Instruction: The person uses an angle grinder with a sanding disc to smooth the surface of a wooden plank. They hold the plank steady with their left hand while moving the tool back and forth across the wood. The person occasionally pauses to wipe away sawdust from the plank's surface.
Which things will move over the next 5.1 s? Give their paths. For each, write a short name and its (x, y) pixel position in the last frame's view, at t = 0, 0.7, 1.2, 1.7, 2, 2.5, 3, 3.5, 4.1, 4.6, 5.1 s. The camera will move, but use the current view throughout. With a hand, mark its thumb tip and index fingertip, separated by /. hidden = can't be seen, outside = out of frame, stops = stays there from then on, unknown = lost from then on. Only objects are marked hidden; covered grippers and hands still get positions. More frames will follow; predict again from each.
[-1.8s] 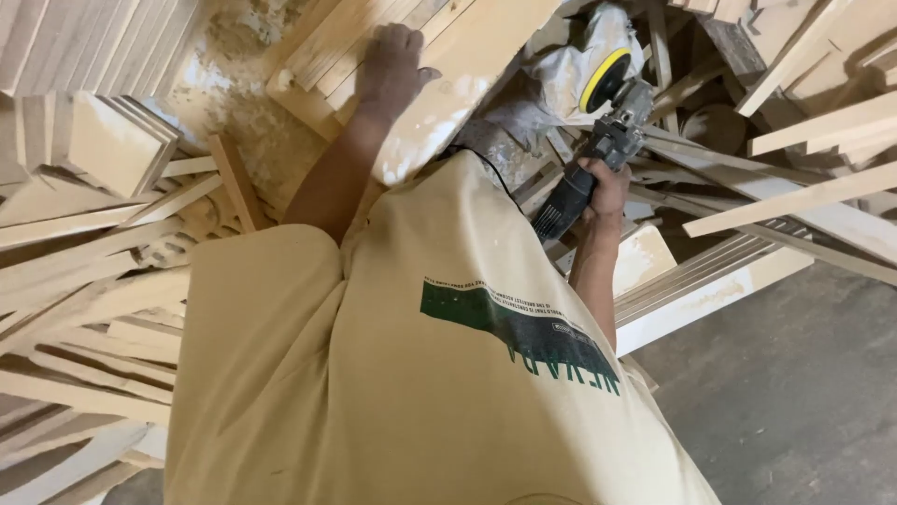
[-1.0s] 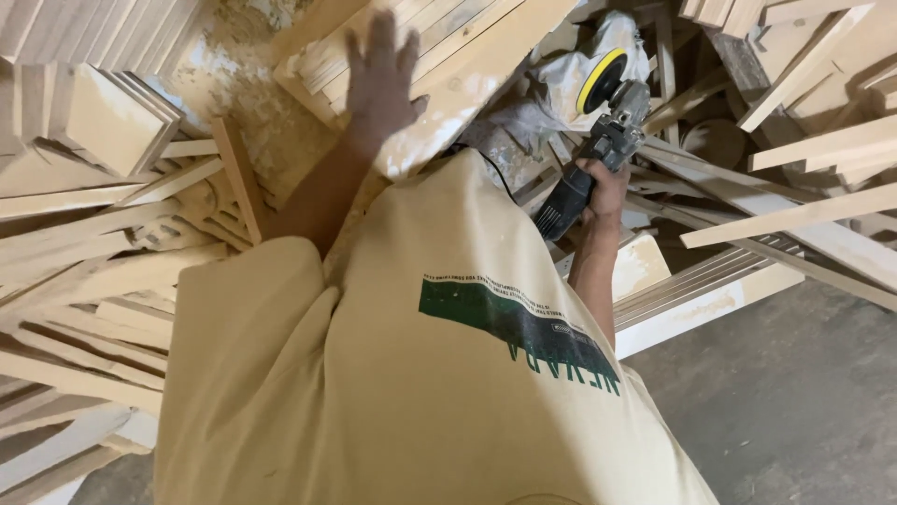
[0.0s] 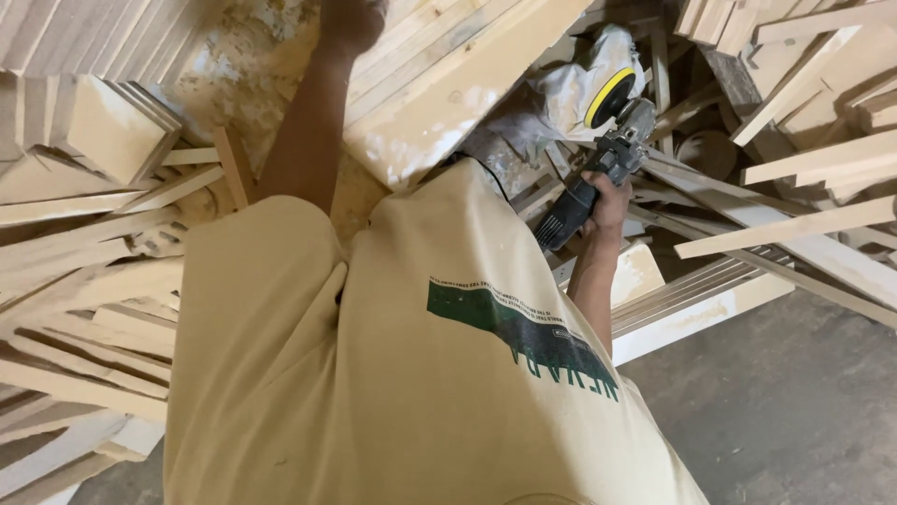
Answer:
angle grinder with yellow sanding disc: (611, 157) (595, 141) (595, 144) (571, 135) (509, 82) (476, 41) (448, 63) (449, 81) (460, 87) (466, 104) (478, 101)
bunch of pale wooden slats: (421, 42) (403, 63) (390, 47) (394, 72) (379, 81) stops
left hand: (382, 6)/outside (319, 75)/(279, 61) (423, 79)/outside (400, 139)/(370, 41) (368, 83)/(328, 49) (361, 83)/(332, 53) (363, 83)/(332, 51) (361, 83)/(335, 53) (361, 84)/(336, 53) (360, 84)/(337, 55) (363, 84)/(343, 63)
right hand: (585, 168)/(594, 160) (574, 161)/(581, 156) (573, 162)/(579, 157) (546, 157)/(553, 150) (496, 122)/(506, 97) (453, 82)/(481, 41) (469, 100)/(464, 57) (449, 118)/(468, 75) (470, 127)/(481, 83) (479, 146)/(479, 92) (483, 141)/(486, 103)

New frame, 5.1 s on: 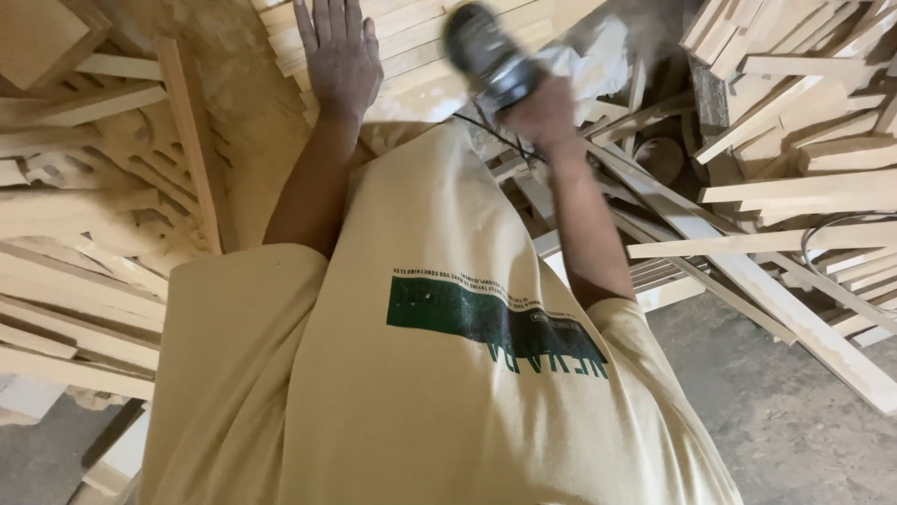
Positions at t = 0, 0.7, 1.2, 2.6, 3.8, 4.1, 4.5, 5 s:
angle grinder with yellow sanding disc: (503, 73) (466, 111) (485, 100) (502, 48) (588, 9) (507, 58) (576, 50) (518, 96)
left hand: (373, 20)/outside (371, 17)/outside (368, 16)/outside outside outside outside outside outside
right hand: (501, 119)/(509, 77) (487, 153)/(492, 110) (495, 147)/(499, 100) (497, 98)/(514, 58) (562, 38)/(579, 20) (505, 108)/(518, 63) (548, 92)/(569, 69) (526, 138)/(527, 99)

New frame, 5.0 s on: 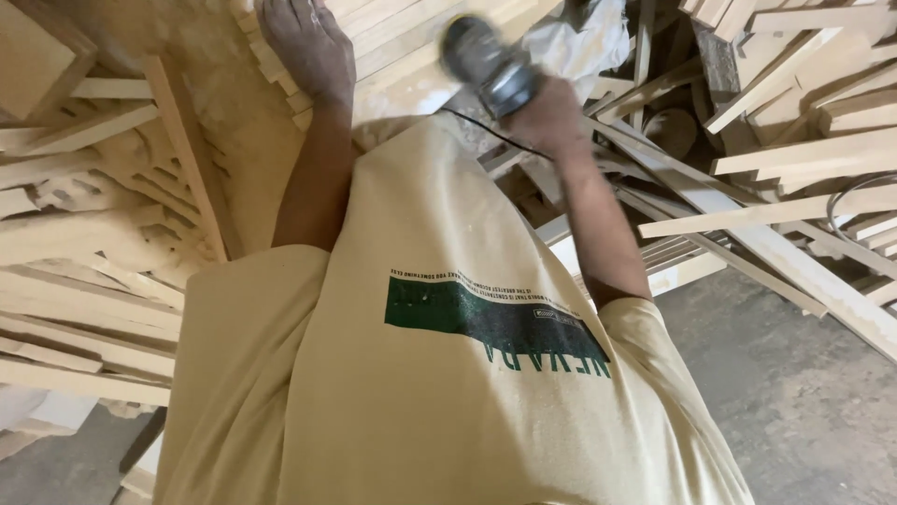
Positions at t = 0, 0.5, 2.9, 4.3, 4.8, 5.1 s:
angle grinder with yellow sanding disc: (503, 81) (518, 81) (610, 160) (511, 51) (482, 77) (593, 46)
bunch of pale wooden slats: (385, 34) (385, 34) hidden (424, 30) stops
right hand: (514, 124)/(513, 83) (516, 127)/(532, 82) (586, 170)/(593, 163) (513, 103)/(528, 52) (497, 121)/(508, 63) (563, 95)/(576, 78)

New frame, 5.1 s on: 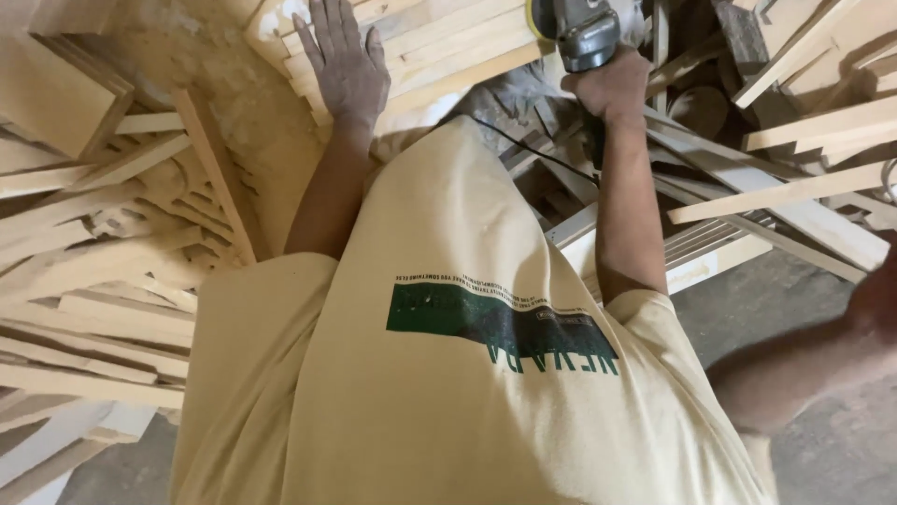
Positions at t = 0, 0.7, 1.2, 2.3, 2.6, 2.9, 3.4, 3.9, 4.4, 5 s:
angle grinder with yellow sanding disc: (586, 36) (515, 76) (536, 39) (580, 15) (564, 34) (566, 51) (573, 54) (505, 41) (547, 3) outside
bunch of pale wooden slats: (418, 45) (418, 45) (418, 45) (418, 45) (418, 45) (418, 45) (415, 31) outside outside outside
left hand: (376, 30)/outside (371, 26)/outside (375, 29)/outside (380, 31)/outside (385, 28)/outside (385, 27)/outside (415, 108)/(391, 10) (391, 41)/outside outside outside
right hand: (560, 89)/(572, 70) (504, 110)/(525, 71) (516, 77)/(539, 53) (554, 52)/(576, 49) (536, 75)/(554, 57) (541, 93)/(551, 83) (545, 91)/(553, 88) (492, 85)/(504, 61) (532, 57)/(547, 32) (543, 48)/(549, 16)

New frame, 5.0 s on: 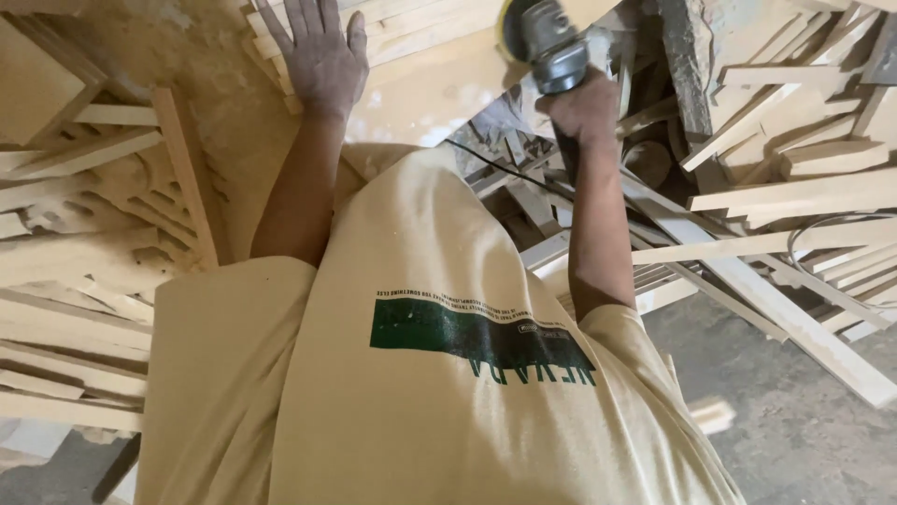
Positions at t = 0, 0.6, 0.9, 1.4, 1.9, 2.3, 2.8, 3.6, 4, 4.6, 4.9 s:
angle grinder with yellow sanding disc: (556, 59) (580, 41) (505, 79) (477, 96) (534, 68) (589, 67) (588, 166) (596, 200) (608, 195) (609, 191) (602, 185)
bunch of pale wooden slats: (392, 25) (392, 25) (392, 25) (392, 25) (392, 25) (392, 25) (434, 11) (446, 61) (447, 45) (456, 38) (447, 28)
left hand: (361, 11)/outside (363, 12)/outside (361, 11)/outside (362, 8)/outside (364, 5)/outside (357, 1)/outside (369, 26)/outside (377, 52)/(367, 44) (394, 67)/(380, 37) (404, 52)/(399, 36) (396, 34)/(393, 18)
right hand: (537, 105)/(545, 77) (553, 84)/(569, 66) (506, 122)/(522, 78) (491, 146)/(501, 96) (530, 119)/(545, 80) (565, 103)/(583, 88) (567, 170)/(570, 169) (580, 199)/(584, 196) (588, 197)/(594, 194) (586, 193)/(595, 190) (581, 180)/(588, 178)

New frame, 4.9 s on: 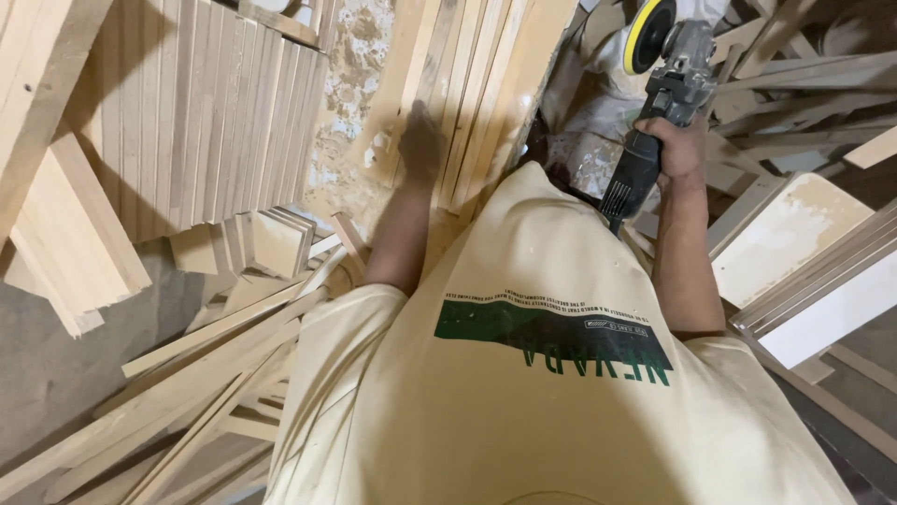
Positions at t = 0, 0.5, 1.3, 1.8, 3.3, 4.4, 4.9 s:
angle grinder with yellow sanding disc: (667, 104) (663, 99) (664, 99) (662, 94) (644, 91) (651, 93) (651, 92)
bunch of pale wooden slats: (460, 84) (454, 91) (456, 86) (457, 92) (443, 110) (455, 105) (448, 110)
left hand: (431, 114)/(427, 106) (429, 119)/(425, 101) (449, 107)/(441, 109) (448, 121)/(447, 107) (491, 144)/(475, 138) (475, 163)/(470, 151) (505, 158)/(485, 161)

